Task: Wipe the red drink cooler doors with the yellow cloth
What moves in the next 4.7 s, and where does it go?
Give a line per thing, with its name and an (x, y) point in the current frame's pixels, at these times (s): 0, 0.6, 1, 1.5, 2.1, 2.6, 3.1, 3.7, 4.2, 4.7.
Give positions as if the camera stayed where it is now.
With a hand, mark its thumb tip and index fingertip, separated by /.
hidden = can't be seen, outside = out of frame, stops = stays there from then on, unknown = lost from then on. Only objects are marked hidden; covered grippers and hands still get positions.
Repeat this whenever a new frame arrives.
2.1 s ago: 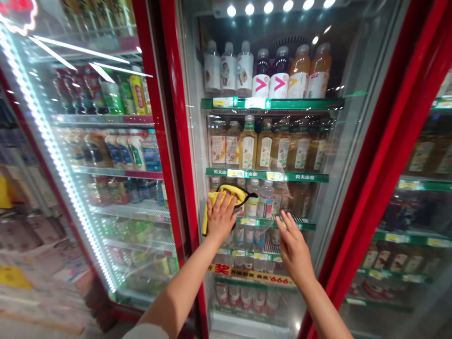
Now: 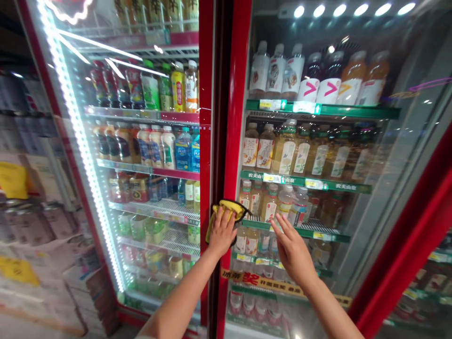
yellow cloth with black trim: (226, 216) (234, 185) (244, 186) (261, 175) (298, 173) (327, 177) (342, 182) (370, 204) (408, 145) (360, 212)
left hand: (235, 229)/(234, 213) (247, 200)/(246, 181) (256, 200)/(261, 182) (274, 190)/(276, 172) (311, 192)/(317, 170) (336, 193)/(347, 172) (354, 202)/(368, 183) (382, 219)/(405, 217) (427, 167)/outside (376, 224)/(381, 221)
right hand: (281, 239)/(270, 220) (298, 224)/(288, 206) (314, 225)/(302, 206) (333, 229)/(321, 207) (361, 230)/(353, 207) (390, 228)/(392, 205) (411, 233)/(414, 209) outside outside outside

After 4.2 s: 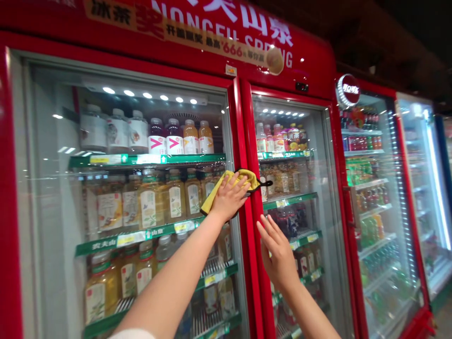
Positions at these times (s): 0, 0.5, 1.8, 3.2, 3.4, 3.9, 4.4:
yellow cloth with black trim: (231, 187) (228, 252) (214, 236) (129, 248) (93, 211) (141, 224) (189, 224)
left hand: (245, 201)/(250, 186) (237, 260)/(244, 253) (220, 245)/(229, 232) (144, 261)/(153, 241) (132, 226)/(132, 205) (165, 235)/(172, 217) (204, 238)/(212, 222)
right hand: (267, 241)/(257, 222) (270, 254)/(259, 235) (247, 247)/(234, 231) (214, 253)/(204, 236) (220, 254)/(210, 236) (233, 253)/(223, 234) (258, 249)/(249, 231)

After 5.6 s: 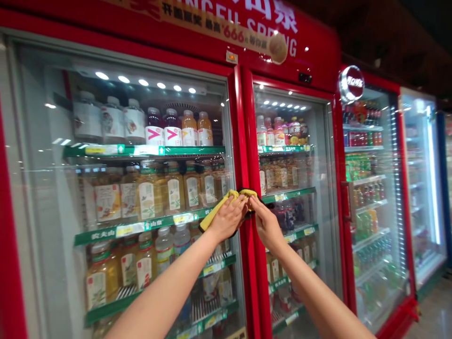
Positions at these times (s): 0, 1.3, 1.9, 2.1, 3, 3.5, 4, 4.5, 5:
yellow cloth with black trim: (227, 205) (214, 127) (212, 92) (213, 95) (224, 164) (229, 207) (235, 250) (233, 269) (216, 195)
left hand: (241, 216)/(249, 204) (227, 138)/(229, 120) (227, 102)/(226, 84) (228, 109)/(227, 88) (237, 175)/(240, 153) (240, 217)/(245, 198) (244, 260)/(250, 242) (244, 280)/(250, 262) (225, 207)/(238, 192)
right hand: (257, 211)/(247, 196) (233, 138)/(225, 123) (229, 98)/(220, 87) (230, 102)/(221, 91) (245, 174)/(234, 161) (251, 220)/(242, 204) (260, 265)/(249, 248) (262, 286)/(248, 266) (254, 207)/(244, 190)

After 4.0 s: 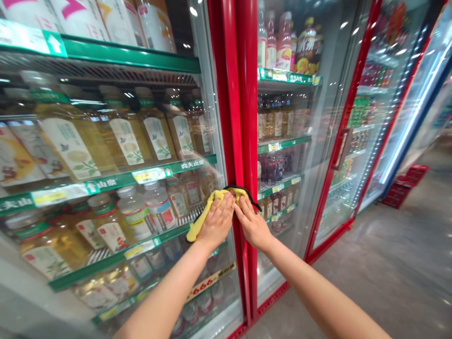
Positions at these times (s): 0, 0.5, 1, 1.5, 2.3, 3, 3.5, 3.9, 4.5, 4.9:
yellow cloth with black trim: (218, 207) (217, 224) (184, 140) (167, 63) (152, 13) outside outside outside (168, 79) (94, 30)
left hand: (229, 216)/(236, 198) (229, 233)/(235, 216) (201, 158)/(219, 136) (200, 87)/(204, 61) (190, 37)/(196, 12) outside outside (183, 18)/outside (196, 94)/(198, 64) (154, 65)/(145, 19)
right hand: (246, 218)/(235, 205) (248, 235)/(234, 221) (243, 156)/(228, 129) (249, 138)/(231, 116) (222, 120)/(207, 75) (223, 110)/(215, 57) (222, 110)/(214, 59) (225, 110)/(221, 65) (224, 114)/(217, 83) (226, 116)/(219, 77)

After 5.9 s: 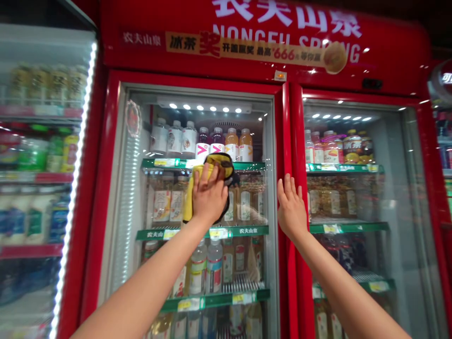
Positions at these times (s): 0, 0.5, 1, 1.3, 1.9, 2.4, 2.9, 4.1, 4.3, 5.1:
yellow cloth with black trim: (209, 180) (204, 180) (192, 186) (165, 175) (161, 192) (140, 200) (118, 197) (157, 153) (159, 183) (187, 149)
left hand: (226, 186)/(228, 168) (219, 187)/(220, 170) (205, 190)/(206, 174) (187, 181)/(183, 164) (181, 195)/(175, 176) (157, 201)/(154, 183) (139, 199)/(136, 185) (173, 160)/(171, 144) (178, 189)/(186, 175) (204, 158)/(202, 142)
right hand: (284, 201)/(278, 178) (258, 207)/(247, 190) (243, 205)/(232, 186) (236, 206)/(224, 189) (219, 212)/(205, 192) (212, 213)/(201, 195) (215, 211)/(207, 196) (203, 183)/(195, 170) (214, 185)/(205, 174) (249, 185)/(235, 174)

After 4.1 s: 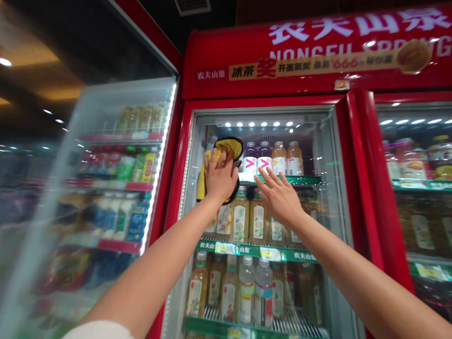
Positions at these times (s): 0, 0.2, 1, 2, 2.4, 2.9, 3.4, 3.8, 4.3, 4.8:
yellow cloth with black trim: (220, 163) (221, 190) (246, 159) (263, 151) (277, 158) (308, 154) (321, 141) (314, 135) (284, 133) (236, 132)
left hand: (233, 169)/(232, 154) (237, 197)/(243, 184) (263, 167)/(260, 152) (281, 158)/(275, 143) (295, 169)/(294, 156) (329, 168)/(330, 153) (343, 147)/(348, 131) (334, 139)/(334, 127) (301, 141)/(301, 127) (254, 140)/(251, 126)
right hand: (263, 192)/(253, 179) (274, 195)/(263, 183) (314, 197)/(295, 185) (333, 209)/(307, 196) (342, 203)/(320, 195) (361, 206)/(342, 197) (391, 164)/(364, 152) (387, 162)/(363, 153) (335, 172)/(318, 164) (301, 178)/(288, 170)

